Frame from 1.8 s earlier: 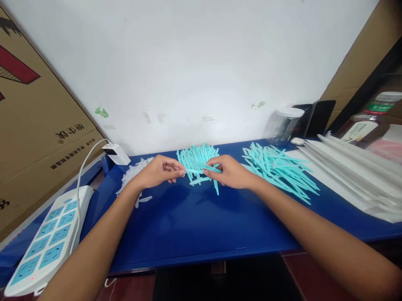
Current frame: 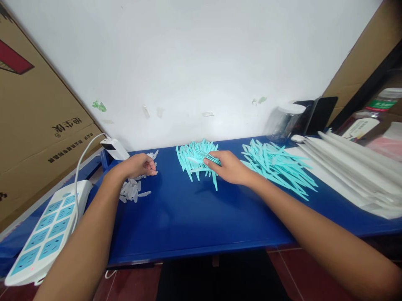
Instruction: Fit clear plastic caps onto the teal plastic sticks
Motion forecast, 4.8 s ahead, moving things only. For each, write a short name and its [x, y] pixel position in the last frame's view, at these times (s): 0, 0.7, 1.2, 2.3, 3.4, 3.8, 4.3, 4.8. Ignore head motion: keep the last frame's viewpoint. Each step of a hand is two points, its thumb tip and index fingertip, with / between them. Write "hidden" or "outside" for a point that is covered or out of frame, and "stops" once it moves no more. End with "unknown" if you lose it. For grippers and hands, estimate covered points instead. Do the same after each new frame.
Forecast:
clear plastic cap: hidden [154, 164] [162, 161] hidden [204, 185] [197, 173] [188, 159] [190, 161]
left hand: [159, 176]/[153, 173] [159, 168]/[153, 168] [166, 164]/[160, 167] [182, 158]/[186, 156] [212, 189]/[203, 185] [204, 179]/[199, 183] [189, 155]/[187, 160] [192, 158]/[188, 159]

